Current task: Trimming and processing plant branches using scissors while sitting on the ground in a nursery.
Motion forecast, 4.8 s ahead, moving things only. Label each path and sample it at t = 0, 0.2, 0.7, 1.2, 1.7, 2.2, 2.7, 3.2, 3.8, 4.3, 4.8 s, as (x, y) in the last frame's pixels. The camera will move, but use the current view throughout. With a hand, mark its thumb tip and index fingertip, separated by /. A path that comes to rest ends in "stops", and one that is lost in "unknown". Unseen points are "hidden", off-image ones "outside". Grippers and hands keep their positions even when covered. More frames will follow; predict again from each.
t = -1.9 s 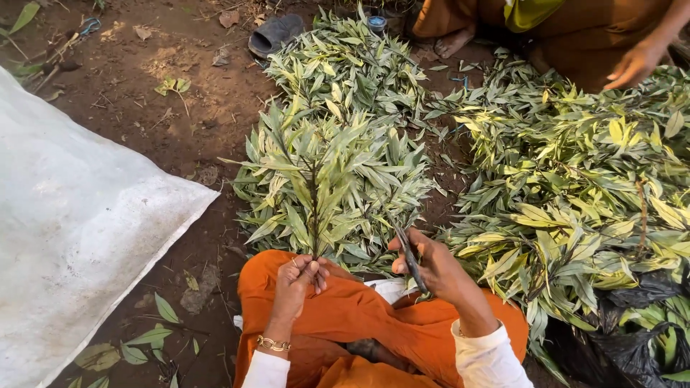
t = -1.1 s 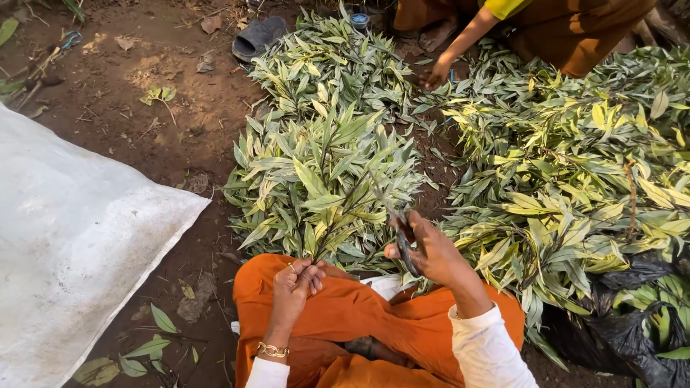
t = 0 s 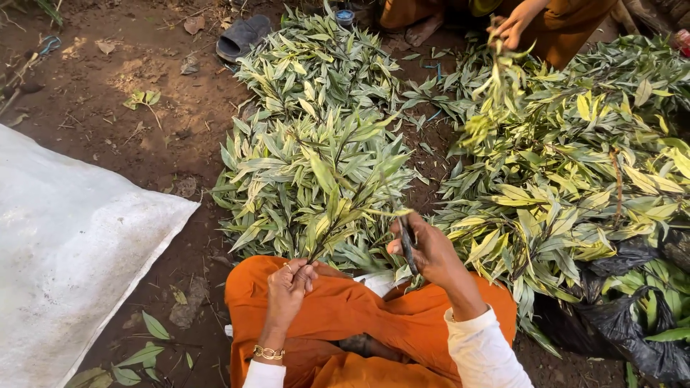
black-handled scissors: (402, 228) (398, 229) (395, 222) (416, 225) (361, 248) (363, 246) (355, 238) (381, 252) (374, 266) (384, 265) (381, 272)
pale green leafy branch: (334, 210) (335, 213) (337, 213) (305, 208) (313, 207) (317, 207) (315, 206) (282, 196) (286, 235) (294, 236) (295, 236)
left hand: (311, 270)/(315, 262) (312, 270)/(316, 261) (314, 270)/(317, 259) (309, 266)/(315, 262) (311, 262)/(316, 258) (312, 263)/(318, 259) (315, 262)/(320, 257) (315, 231)/(314, 229) (340, 232)/(342, 225) (346, 230)/(351, 224) (344, 228)/(342, 222)
right hand: (393, 251)/(392, 233) (387, 254)/(409, 232) (385, 249)/(409, 224) (401, 241)/(399, 231) (361, 268)/(365, 255) (363, 261)/(370, 249) (349, 255)/(363, 253) (374, 267)/(369, 263) (377, 282)/(365, 285) (380, 284)/(374, 284) (378, 292)/(369, 285)

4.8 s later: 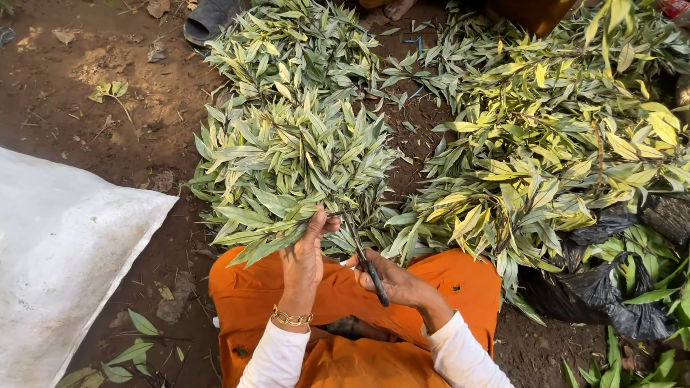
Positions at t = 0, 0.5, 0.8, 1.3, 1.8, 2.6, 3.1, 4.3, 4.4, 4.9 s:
black-handled scissors: (362, 257) (366, 255) (400, 257) (540, 229) (510, 221) (387, 324) (430, 275) (364, 233) (362, 235) (357, 227)
pale green leafy branch: (272, 224) (280, 221) (285, 207) hidden hidden hidden hidden hidden hidden hidden
branch with long yellow-green leaves: hidden hidden hidden hidden (498, 226) (412, 251) (335, 183) (325, 187) (320, 189) (316, 184)
left hand: (322, 214)/(320, 208) (336, 212)/(332, 207) (334, 202)/(330, 201) (331, 226)/(326, 212) (422, 248)/(429, 251) (369, 271)/(372, 265) (313, 238)/(315, 230) (298, 241)/(306, 231) (296, 242)/(302, 233) (289, 240)/(294, 233)
right hand: (359, 277)/(351, 270) (357, 268)/(359, 267) (389, 254)/(394, 258) (520, 225)/(532, 223) (492, 233)/(504, 229) (408, 332)/(410, 313) (414, 288)/(415, 259) (355, 252)/(371, 251) (350, 252)/(367, 249) (345, 245)/(359, 244)

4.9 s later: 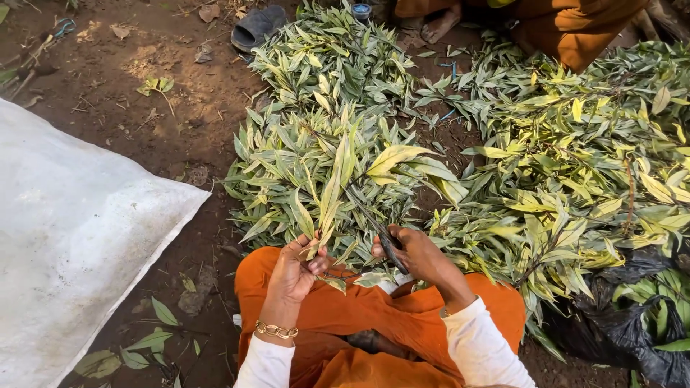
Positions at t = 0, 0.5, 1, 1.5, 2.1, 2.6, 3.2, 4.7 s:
black-handled scissors: (382, 234) (374, 217) (394, 233) (431, 230) (393, 275) (394, 271) (405, 261) (410, 230)
branch with long yellow-green leaves: (343, 189) (341, 189) (327, 198) (339, 207) (342, 206) (341, 203) (327, 215) (278, 208)
left hand: (313, 240)/(318, 234) (307, 232)/(313, 231) (277, 222)/(287, 215) (291, 223)/(299, 206) (343, 225)/(349, 212) (347, 230)/(354, 215) (324, 226)/(314, 220) (286, 223)/(290, 224)
right hand: (370, 250)/(382, 250) (369, 228)/(374, 236) (379, 246)/(385, 237) (424, 249)/(439, 237) (385, 288)/(379, 280) (387, 283)/(381, 280) (396, 279)/(400, 276) (412, 251)/(421, 245)

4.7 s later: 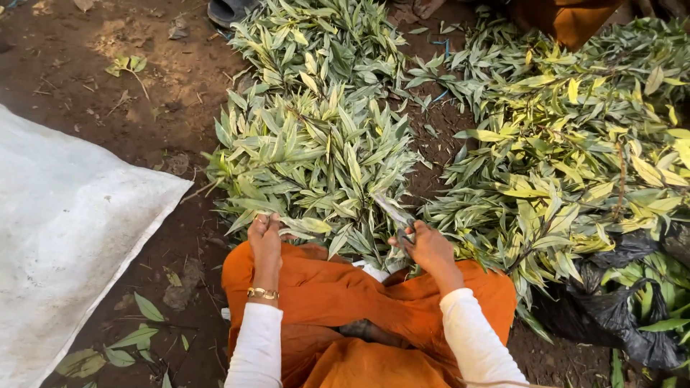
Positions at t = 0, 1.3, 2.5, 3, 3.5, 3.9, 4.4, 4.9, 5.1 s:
black-handled scissors: (401, 220) (399, 206) (445, 201) (485, 192) (472, 197) (374, 243) (372, 258) (375, 246) (378, 246)
branch with long yellow-green leaves: (264, 199) (268, 196) (307, 198) (335, 189) (310, 189) (317, 192) (305, 194) (330, 202) (338, 206)
left hand: (273, 215)/(278, 216) (285, 208)/(280, 209) (334, 216)/(335, 217) (306, 225)/(302, 212) (290, 210)/(291, 203) (299, 217)/(301, 205) (287, 217)/(284, 212) (308, 232)/(307, 221) (307, 226)/(320, 223)
right hand: (403, 241)/(412, 235) (381, 234)/(388, 217) (401, 217)/(411, 205) (465, 195)/(466, 196) (471, 216)/(445, 215) (382, 266)/(366, 264) (371, 277)/(369, 276) (368, 268)/(366, 253) (370, 268)/(368, 249)

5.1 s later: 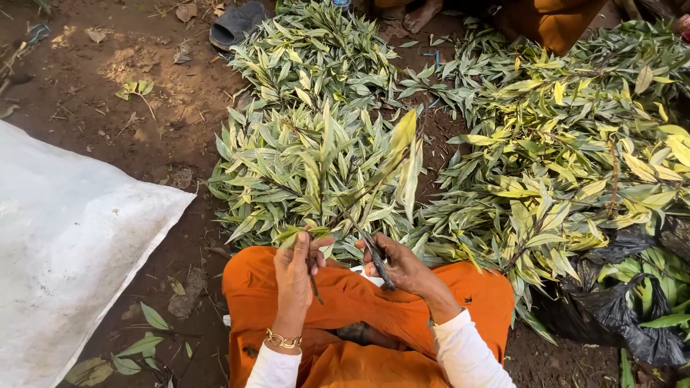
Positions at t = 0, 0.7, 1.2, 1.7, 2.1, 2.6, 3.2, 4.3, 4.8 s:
black-handled scissors: (372, 250) (376, 253) (372, 254) (367, 236) (365, 270) (345, 261) (339, 258) (435, 243) (531, 250)
branch with long yellow-green leaves: (332, 213) (324, 215) (321, 214) (306, 210) (281, 234) (295, 230) (285, 235) hidden hidden
left hand: (302, 233)/(315, 231) (303, 236)/(311, 240) (304, 243)/(307, 248) (295, 240)/(299, 237) (286, 241)/(281, 230) (298, 237)/(299, 225) (300, 224)/(302, 212) (146, 279)/(139, 275) (186, 287)/(183, 278)
right hand: (365, 272)/(363, 254) (368, 273)/(365, 249) (363, 272)/(364, 252) (352, 247)/(357, 242) (354, 292)/(361, 275) (352, 283)/(367, 275) (341, 278)/(358, 276) (432, 251)/(428, 247) (508, 254)/(518, 255)

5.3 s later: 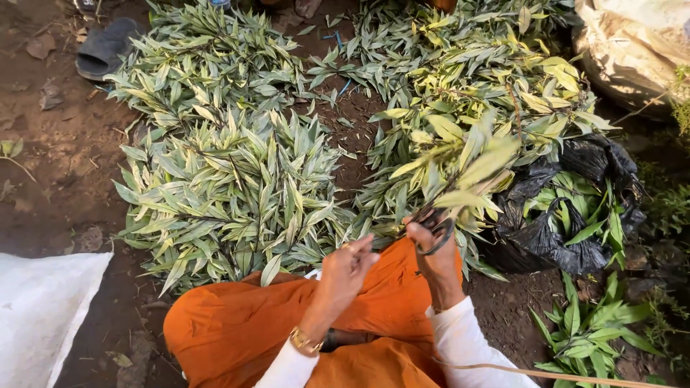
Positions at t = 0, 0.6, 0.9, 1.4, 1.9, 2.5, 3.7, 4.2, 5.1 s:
black-handled scissors: (442, 224) (432, 234) (474, 237) (430, 222) (453, 220) (438, 224) (315, 275) (305, 313) (290, 300)
forked branch with variegated leaves: (458, 178) (426, 199) (398, 217) (376, 227) (313, 208) (279, 224) (220, 273) (220, 290) (205, 298)
left hand: (379, 257)/(375, 238) (384, 239)/(388, 240) (334, 250)/(345, 236) (317, 272)/(327, 255) (295, 271)/(293, 267) (268, 281)/(265, 278) (179, 303)/(189, 302) (173, 316)/(181, 313) (182, 324)/(188, 322)
right hand: (410, 222)/(420, 221) (393, 243)/(410, 235) (448, 227)/(454, 227) (417, 237)/(415, 236) (445, 238)/(460, 241) (436, 236)/(444, 230) (315, 288)/(323, 303) (300, 327)/(314, 331) (283, 311)/(300, 317)

